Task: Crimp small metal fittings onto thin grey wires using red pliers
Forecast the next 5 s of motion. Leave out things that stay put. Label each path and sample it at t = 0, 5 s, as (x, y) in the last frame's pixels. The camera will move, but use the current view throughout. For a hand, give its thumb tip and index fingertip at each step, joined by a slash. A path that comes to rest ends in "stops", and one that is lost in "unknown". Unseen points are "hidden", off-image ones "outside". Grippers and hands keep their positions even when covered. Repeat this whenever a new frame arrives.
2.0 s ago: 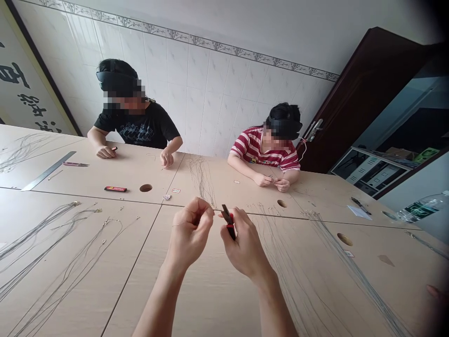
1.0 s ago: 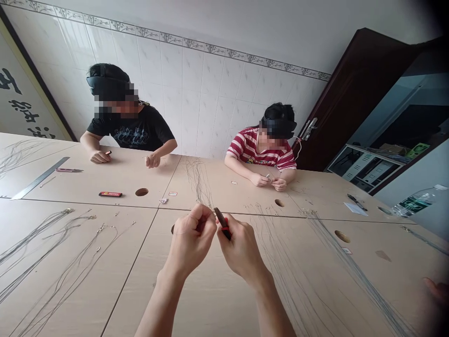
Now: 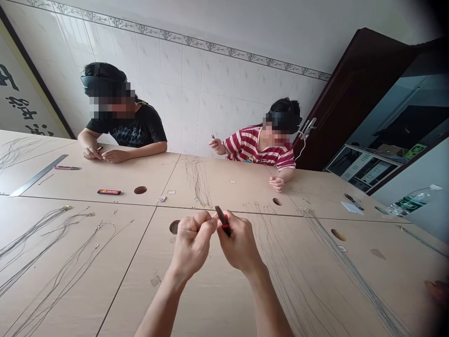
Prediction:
red and black pliers: (224, 222) (253, 203)
thin grey wire: (214, 216) (277, 266)
left hand: (214, 221)/(194, 236) (179, 333)/outside
right hand: (218, 225)/(216, 230) (241, 196)/(241, 197)

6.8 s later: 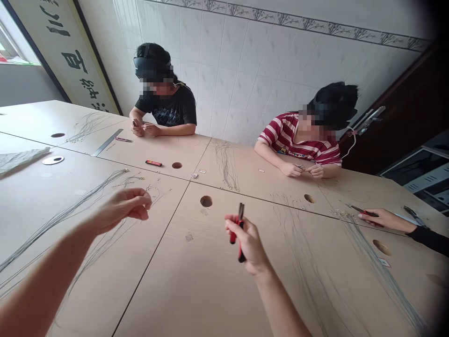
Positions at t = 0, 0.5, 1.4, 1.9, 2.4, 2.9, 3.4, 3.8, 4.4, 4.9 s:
red and black pliers: (240, 230) (194, 237) (254, 213) (441, 222) (294, 217) (278, 212) (270, 216) (277, 216) (270, 211) (260, 217)
thin grey wire: (116, 236) (147, 236) (190, 221) (207, 240) (276, 250) (258, 235) (252, 237) stops
left hand: (153, 199)/(148, 207) (189, 221)/(186, 226) (148, 235)/(148, 241) (146, 236)/(147, 241) (200, 211)/(201, 215) (250, 199)/(252, 203) (249, 202)/(247, 212) (244, 199)/(243, 212) (248, 200)/(246, 212) (247, 202)/(246, 210)
right hand: (226, 220)/(225, 219) (188, 218)/(190, 228) (252, 191)/(257, 204) (429, 190)/outside (272, 208)/(275, 214) (258, 203)/(260, 216) (250, 208)/(252, 219) (259, 206)/(255, 209) (253, 205)/(253, 210) (251, 213)/(251, 218)

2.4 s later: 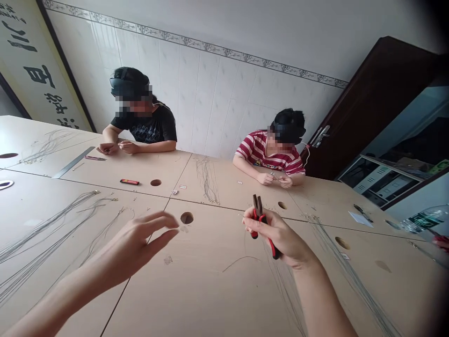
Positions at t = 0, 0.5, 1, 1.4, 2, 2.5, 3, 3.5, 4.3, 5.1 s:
red and black pliers: (262, 225) (248, 222) (242, 226) (248, 225) (242, 221) (235, 228) (232, 230) (233, 233) (240, 226) (246, 223)
thin grey wire: (249, 258) (232, 246) (227, 249) (226, 249) (226, 249) (225, 250) (223, 251) (223, 250) (229, 246) (233, 246)
left hand: (177, 229)/(179, 233) (223, 212)/(227, 216) (223, 215)/(222, 225) (219, 213)/(219, 225) (223, 213)/(222, 225) (221, 216)/(222, 223) (219, 218)/(213, 232) (217, 222)/(217, 232) (222, 210)/(222, 219) (222, 215)/(227, 220)
right hand: (243, 219)/(247, 224) (230, 215)/(233, 227) (225, 221)/(227, 231) (232, 218)/(229, 221) (227, 218)/(228, 223) (227, 225)/(226, 230) (224, 228)/(222, 232) (225, 231)/(223, 236) (225, 220)/(228, 223) (233, 216)/(234, 225)

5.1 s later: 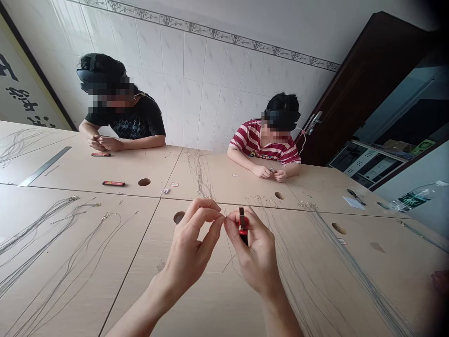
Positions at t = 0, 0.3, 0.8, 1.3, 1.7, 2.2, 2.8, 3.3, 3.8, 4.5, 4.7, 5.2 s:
red and black pliers: (243, 227) (240, 229) (237, 232) (238, 229) (242, 226) (241, 227) (242, 231) (242, 228) stops
thin grey wire: (231, 256) (228, 256) (222, 258) stops
left hand: (216, 219)/(221, 225) (206, 216)/(223, 205) (216, 224)/(222, 231) (217, 220)/(215, 231) (216, 220)/(217, 228) (215, 224)/(217, 230) (216, 226)/(218, 233) (216, 224)/(218, 232) (218, 220)/(217, 229) (219, 221)/(215, 230) (218, 222)/(216, 232) (220, 221)/(219, 232)
right hand: (229, 219)/(230, 230) (226, 224)/(228, 234) (224, 229)/(228, 241) (223, 224)/(225, 234) (227, 223)/(230, 234) (227, 223)/(231, 233) (229, 228)/(232, 236) (226, 224)/(232, 236) stops

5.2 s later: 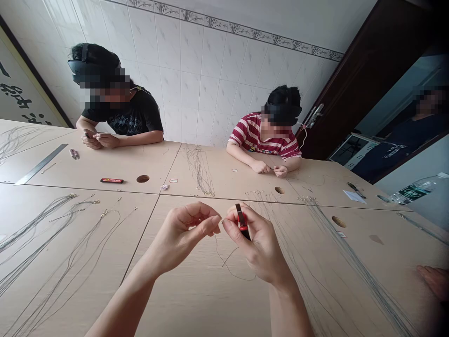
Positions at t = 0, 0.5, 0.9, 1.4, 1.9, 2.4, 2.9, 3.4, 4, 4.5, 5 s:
red and black pliers: (242, 221) (242, 221) (241, 221) (243, 222) (247, 220) (249, 221) (240, 224) (244, 229) (269, 218) (272, 215) (244, 214)
thin grey wire: (220, 256) (219, 257) (219, 256) (218, 255) (218, 253) (208, 228) (183, 211) (220, 226) (245, 218) (251, 223) (197, 206)
left hand: (218, 217)/(218, 228) (217, 218)/(217, 228) (217, 215)/(219, 225) (219, 221)/(222, 227) (212, 226)/(214, 208) (187, 260)/(181, 295) (108, 176)/(83, 170) (129, 173)/(161, 163) (231, 208)/(244, 243) (252, 264)/(253, 331) unknown
right hand: (226, 218)/(230, 231) (225, 218)/(231, 232) (224, 218)/(229, 230) (225, 219)/(231, 232) (230, 218)/(234, 229) (232, 218)/(238, 229) (223, 220)/(231, 233) (224, 226)/(232, 239) (251, 209)/(253, 221) (254, 204)/(256, 216) (228, 210)/(231, 220)

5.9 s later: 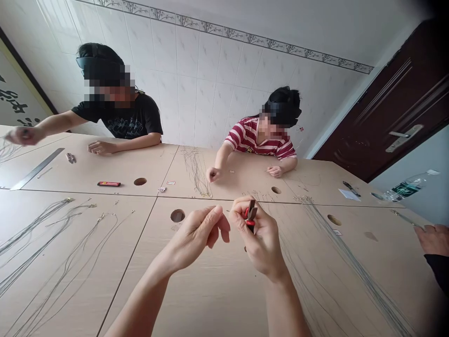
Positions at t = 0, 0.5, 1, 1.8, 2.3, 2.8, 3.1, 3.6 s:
red and black pliers: (250, 218) (250, 219) (249, 217) (238, 223) (239, 223) (238, 223) (236, 220) (240, 221)
thin grey wire: (227, 215) (230, 221) (226, 225) (198, 212) (217, 218) (215, 219) (214, 218) (213, 215)
left hand: (224, 206)/(226, 239) (240, 229)/(238, 251) (243, 270)/(236, 319) (177, 186)/(203, 191) (207, 212)/(212, 225) (210, 216)/(207, 227) (208, 215)/(206, 227) (206, 212)/(204, 224)
right hand: (233, 212)/(237, 225) (233, 212)/(236, 223) (232, 211)/(234, 222) (221, 218)/(226, 229) (222, 216)/(226, 228) (222, 217)/(226, 228) (220, 216)/(224, 227) (219, 217)/(224, 223)

